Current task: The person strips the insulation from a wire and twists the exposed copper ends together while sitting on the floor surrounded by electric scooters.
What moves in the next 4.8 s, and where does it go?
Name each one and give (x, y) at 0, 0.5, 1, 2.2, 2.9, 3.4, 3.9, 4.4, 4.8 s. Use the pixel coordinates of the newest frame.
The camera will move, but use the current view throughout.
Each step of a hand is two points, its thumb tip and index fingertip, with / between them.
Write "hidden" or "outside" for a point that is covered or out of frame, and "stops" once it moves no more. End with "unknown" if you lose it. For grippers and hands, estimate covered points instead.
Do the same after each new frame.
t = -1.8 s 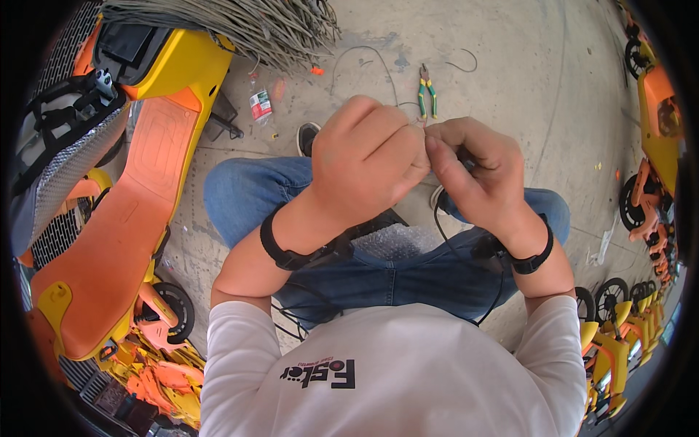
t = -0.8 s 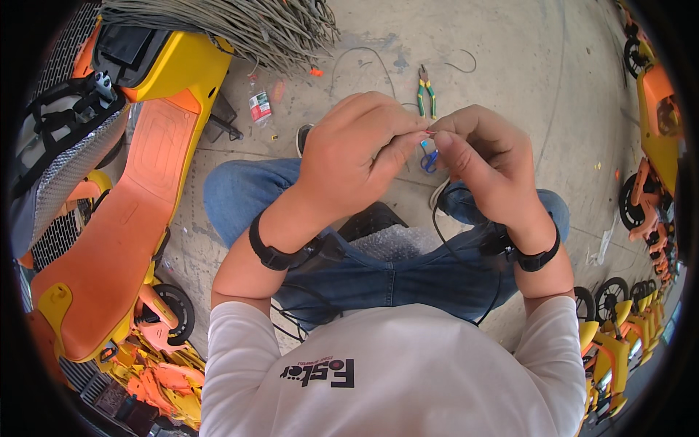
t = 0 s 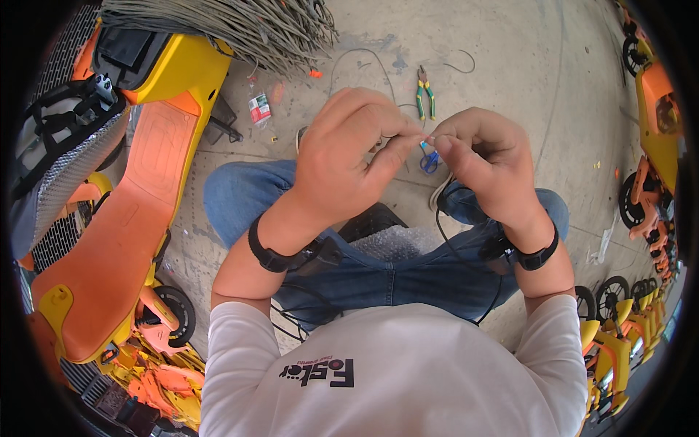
short thin red wire: (429, 137) (429, 129) (421, 137) (435, 132) (435, 151) (427, 150) (437, 120) (427, 133) (427, 135)
left hand: (406, 143)/(411, 133) (420, 134)/(418, 125) (407, 138)/(412, 134) (420, 144)/(419, 130) (415, 148)/(421, 133) (401, 147)/(422, 139) (417, 136)/(416, 121) (412, 142)/(414, 130) (412, 141)/(407, 133)
right hand: (441, 147)/(431, 146) (440, 145)/(438, 130) (437, 153)/(432, 141) (454, 136)/(445, 134) (451, 138)/(441, 146) (440, 157)/(433, 166) (456, 130)/(450, 126) (436, 146)/(437, 140) (436, 151)/(438, 146)

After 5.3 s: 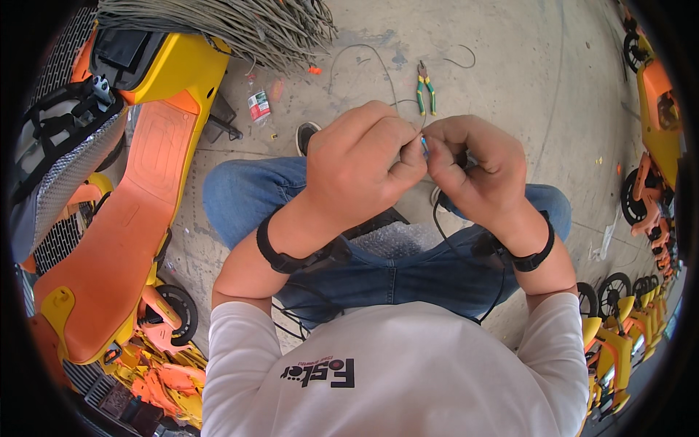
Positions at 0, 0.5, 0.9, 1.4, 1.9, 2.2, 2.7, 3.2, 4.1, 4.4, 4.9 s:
short thin red wire: (421, 132) (426, 131) (424, 125) (422, 136) (431, 129) (426, 123) (420, 132) (427, 117) (415, 129) (414, 122) (421, 120)
left hand: (408, 135)/(407, 130) (411, 136)/(408, 133) (415, 132)/(413, 126) (413, 134)/(410, 125) (408, 141)/(410, 132) (412, 134)/(407, 129) (413, 125)/(405, 120) (415, 131)/(415, 119) (398, 136)/(403, 132) (377, 114)/(374, 113) (408, 125)/(413, 115)
right hand: (429, 144)/(431, 139) (438, 145)/(436, 140) (434, 139)/(435, 134) (440, 141)/(437, 140) (446, 131)/(441, 128) (440, 134)/(440, 127) (439, 145)/(429, 145) (438, 131)/(433, 125) (429, 146)/(427, 137) (435, 140)/(436, 135) (433, 132)/(432, 129)

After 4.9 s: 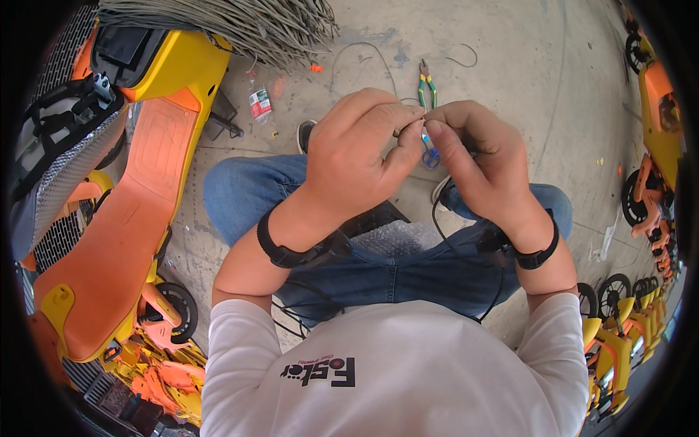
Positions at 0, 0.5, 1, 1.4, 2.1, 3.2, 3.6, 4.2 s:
left hand: (410, 123)/(415, 113) (408, 130)/(408, 128) (384, 106)/(375, 104) (418, 130)/(416, 121) (418, 130)/(417, 120) (418, 126)/(413, 111) (415, 125)/(415, 117) (405, 132)/(405, 126)
right hand: (435, 130)/(434, 127) (430, 141)/(429, 137) (441, 136)/(434, 135) (439, 128)/(436, 127) (443, 123)/(436, 132) (447, 119)/(436, 121) (437, 131)/(434, 126) (430, 142)/(431, 137)

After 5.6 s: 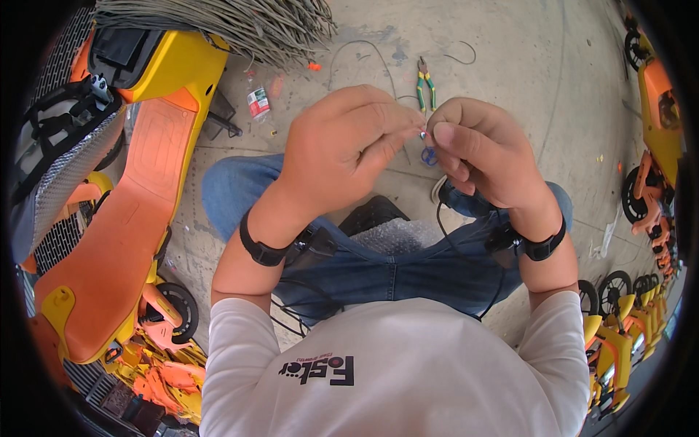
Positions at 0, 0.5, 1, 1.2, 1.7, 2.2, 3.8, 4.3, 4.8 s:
short thin red wire: (424, 130) (429, 135) (434, 114) (432, 118) (425, 128) (430, 121) (424, 129) (426, 121) (425, 128)
left hand: (404, 133)/(414, 120) (398, 134)/(416, 127) (421, 124)/(422, 112) (420, 125)/(421, 113) (413, 132)/(411, 125) (418, 128)/(414, 117) (390, 118)/(385, 113) (407, 126)/(407, 117) (407, 128)/(409, 119)
right hand: (439, 126)/(433, 139) (445, 138)/(433, 143) (443, 130)/(439, 122) (438, 132)/(438, 124) (435, 141)/(438, 141) (436, 137)/(439, 133) (435, 141)/(438, 137) (442, 124)/(435, 129) (436, 136)/(424, 141)

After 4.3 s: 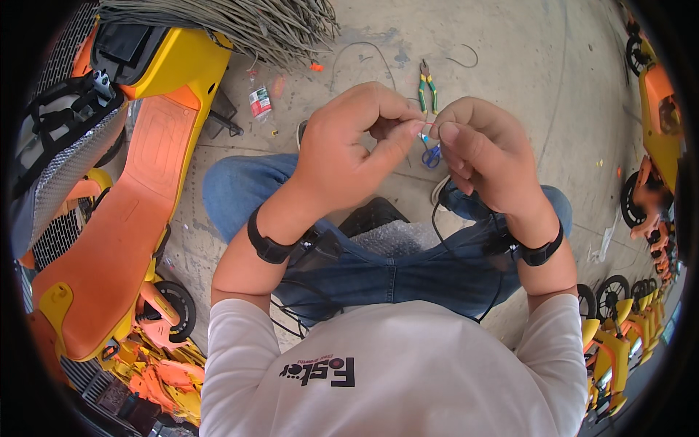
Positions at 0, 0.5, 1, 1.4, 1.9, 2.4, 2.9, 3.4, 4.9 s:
short thin red wire: (429, 123) (428, 131) (433, 118) (434, 125) (418, 126) (420, 133) (424, 136) (428, 133) (430, 128)
left hand: (410, 128)/(410, 119) (410, 130)/(412, 121) (423, 130)/(422, 120) (422, 130)/(422, 119) (410, 139)/(409, 128) (408, 134)/(407, 131) (412, 139)/(408, 134) (420, 130)/(412, 130) (402, 88)/(420, 98)
right hand: (445, 127)/(438, 132) (439, 138)/(426, 143) (445, 133)/(442, 123) (441, 134)/(441, 132) (425, 136)/(429, 135) (430, 137)/(437, 147) (437, 146)/(438, 147) (436, 144)/(439, 143) (449, 126)/(442, 130)

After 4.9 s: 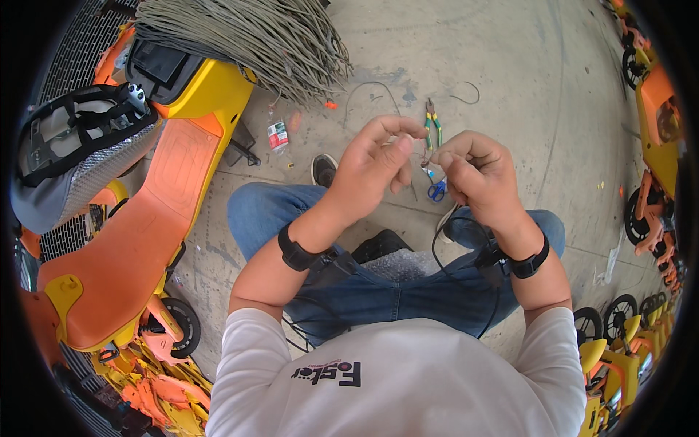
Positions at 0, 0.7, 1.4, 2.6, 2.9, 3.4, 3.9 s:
left hand: (403, 127)/(419, 135) (413, 149)/(413, 149) (379, 117)/(386, 124) (412, 168)/(420, 157) (409, 174)/(428, 161) (415, 164)/(418, 148) (415, 160)/(423, 150)
right hand: (443, 158)/(437, 162) (428, 155)/(419, 172) (440, 151)/(427, 165) (442, 162)/(433, 165) (445, 176)/(440, 172) (440, 169)/(431, 167) (434, 165)/(432, 165)

